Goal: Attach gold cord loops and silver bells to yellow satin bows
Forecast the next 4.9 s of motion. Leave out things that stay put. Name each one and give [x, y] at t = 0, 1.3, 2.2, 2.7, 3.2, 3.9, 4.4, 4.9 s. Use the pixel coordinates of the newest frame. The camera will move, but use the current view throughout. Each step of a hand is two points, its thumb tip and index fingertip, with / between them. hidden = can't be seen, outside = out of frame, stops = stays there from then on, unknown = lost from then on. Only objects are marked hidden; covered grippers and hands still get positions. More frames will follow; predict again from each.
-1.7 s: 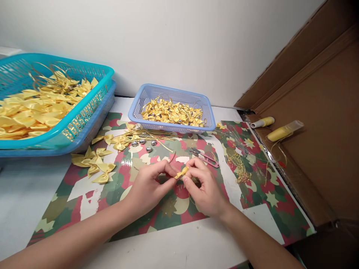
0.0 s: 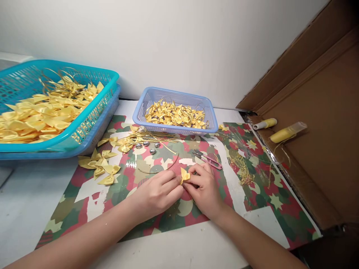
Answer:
yellow satin bow with silver bell: [185, 176] [188, 179] [187, 176] [189, 177] [188, 177] [179, 178] [164, 204] [168, 210]
long gold cord: hidden hidden hidden hidden [218, 167] [228, 158] [199, 171] [197, 169]
left hand: [179, 185]/[177, 199] [179, 181]/[178, 189] [181, 175]/[181, 184] [183, 180]/[185, 190] [182, 174]/[185, 178] [180, 178]/[179, 181] [163, 199]/[167, 201] [172, 228]/[176, 205]
right hand: [185, 179]/[185, 190] [185, 182]/[184, 178] [190, 172]/[188, 176] [195, 165]/[194, 173] [267, 145]/[267, 150] [269, 134]/[268, 145] [233, 129]/[235, 141] [227, 115]/[232, 126]

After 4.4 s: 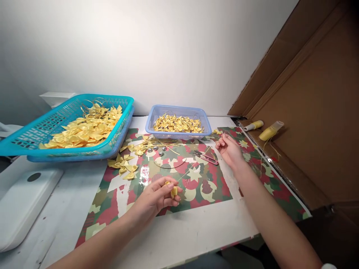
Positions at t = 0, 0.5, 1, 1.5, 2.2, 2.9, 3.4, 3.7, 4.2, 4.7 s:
yellow satin bow with silver bell: [173, 191] [177, 195] [179, 200] [195, 214] [190, 202] [186, 205] [186, 205] [185, 204] [186, 200] [185, 197]
long gold cord: [197, 163] [196, 161] [198, 163] [197, 165] [185, 160] [187, 158] [190, 152] [191, 151] [189, 156] [189, 157]
left hand: [173, 181]/[176, 185] [181, 201]/[182, 189] [176, 203]/[177, 208] [192, 213]/[191, 214] [188, 242]/[198, 202] [165, 168]/[161, 173] [188, 211]/[189, 200] [188, 209]/[186, 207] [182, 202]/[186, 196] [180, 192]/[180, 197]
right hand: [221, 130]/[225, 139] [216, 120]/[221, 128] [214, 120]/[220, 128] [195, 118]/[199, 121] [184, 121]/[186, 122] [190, 116]/[190, 118] [194, 108]/[195, 111] [198, 110]/[199, 113] [196, 115]/[197, 117] [198, 117]/[198, 119]

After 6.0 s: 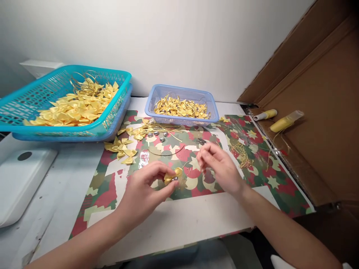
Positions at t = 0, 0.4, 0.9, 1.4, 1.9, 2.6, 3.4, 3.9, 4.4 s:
yellow satin bow with silver bell: [173, 176] [176, 180] [179, 184] [180, 180] stops
long gold cord: [189, 160] [189, 138] [184, 141] [184, 143] stops
curved gold cord: [166, 155] [166, 155] [166, 155] [166, 155] [166, 145] [174, 146] [176, 152] [182, 153] [180, 152]
left hand: [174, 181]/[174, 180] [173, 196]/[177, 200] [179, 221]/[184, 188] [170, 178]/[174, 167] [159, 147]/[154, 153] [173, 159]/[161, 161] [165, 148]/[167, 157] [171, 163]/[170, 160] [173, 160]/[170, 167]
right hand: [202, 147]/[204, 157] [194, 101]/[197, 105] [192, 95]/[192, 98] [188, 101]/[189, 106] [190, 112]/[190, 106] [183, 145]/[185, 156] [192, 154]/[186, 158] [198, 150]/[192, 152] [192, 154]/[186, 152]

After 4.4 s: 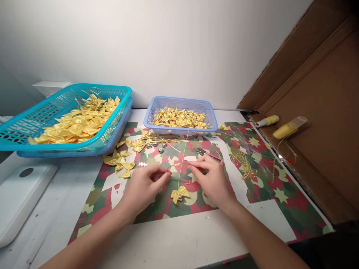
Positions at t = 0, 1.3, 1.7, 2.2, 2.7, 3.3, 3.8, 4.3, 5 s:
curved gold cord: [178, 164] [179, 191] [177, 190] [181, 193] [178, 183] [180, 192] [173, 198] [184, 196] [185, 196]
left hand: [171, 173]/[169, 180] [180, 177]/[175, 181] [178, 174]/[173, 178] [181, 179]/[176, 182] [176, 176]/[173, 174] [176, 181]/[179, 180] [173, 180]/[176, 178] [177, 183]/[180, 178] [173, 183]/[179, 184]
right hand: [191, 166]/[185, 164] [182, 174]/[184, 178] [181, 175]/[183, 177] [182, 173]/[185, 177] [181, 180]/[183, 182] [183, 180]/[183, 193] [179, 186]/[181, 189] [183, 182]/[183, 196] [180, 185]/[181, 200]

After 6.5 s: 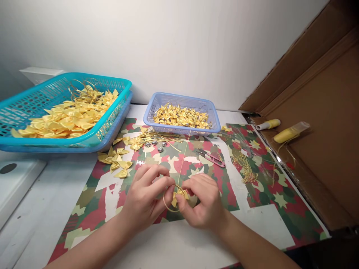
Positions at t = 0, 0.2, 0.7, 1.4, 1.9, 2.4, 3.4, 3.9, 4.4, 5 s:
yellow satin bow with silver bell: [179, 197] [179, 197] [179, 197] [179, 197] [179, 197] [179, 197] [179, 197] [179, 197] [176, 189] [179, 182]
curved gold cord: [174, 211] [178, 207] [179, 209] [188, 204] [185, 201] [180, 217] [177, 210] [184, 189] [185, 197] [183, 194]
left hand: [169, 183]/[173, 189] [169, 183]/[174, 189] [171, 185]/[177, 191] [174, 184]/[180, 187] [172, 184]/[178, 187] [172, 186]/[172, 198] [172, 185]/[172, 197] [174, 198]/[172, 197] [175, 185]/[175, 189] [183, 185]/[178, 184]
right hand: [180, 194]/[182, 198] [184, 190]/[187, 204] [183, 190]/[185, 202] [183, 188]/[186, 202] [182, 188]/[182, 202] [181, 192]/[185, 204] [184, 192]/[189, 201] [186, 184]/[193, 194] [184, 186]/[188, 197] [185, 182]/[185, 191]

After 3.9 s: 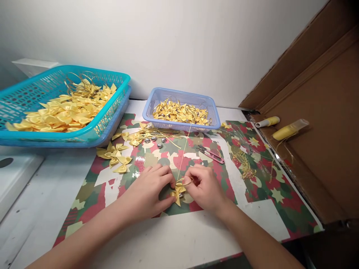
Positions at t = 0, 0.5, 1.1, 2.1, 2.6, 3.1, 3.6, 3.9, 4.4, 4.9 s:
yellow satin bow with silver bell: [179, 192] [176, 184] [178, 177] [175, 176] [178, 180] [171, 179] [174, 181] [165, 169] [114, 144] hidden
long gold cord: [183, 154] [182, 150] [184, 147] [181, 148] [182, 148] [194, 173] [218, 170] [217, 172] [175, 178] [132, 207]
curved gold cord: [183, 185] [184, 192] [183, 189] [174, 180] [179, 182] hidden hidden hidden hidden hidden
left hand: [173, 193]/[171, 192] [174, 180]/[174, 184] [182, 181]/[178, 180] [173, 179]/[166, 191] [177, 182]/[170, 194] [172, 176]/[165, 186] [175, 175]/[169, 186] [171, 163]/[163, 175] [135, 140]/[136, 142] [158, 204]/[154, 207]
right hand: [185, 179]/[192, 189] [183, 182]/[187, 192] [184, 177]/[185, 186] [182, 183]/[175, 185] [181, 175]/[181, 185] [224, 166]/[218, 173] [288, 147]/[287, 156] [313, 160]/[313, 169] [220, 162]/[219, 170] [193, 150]/[197, 154]

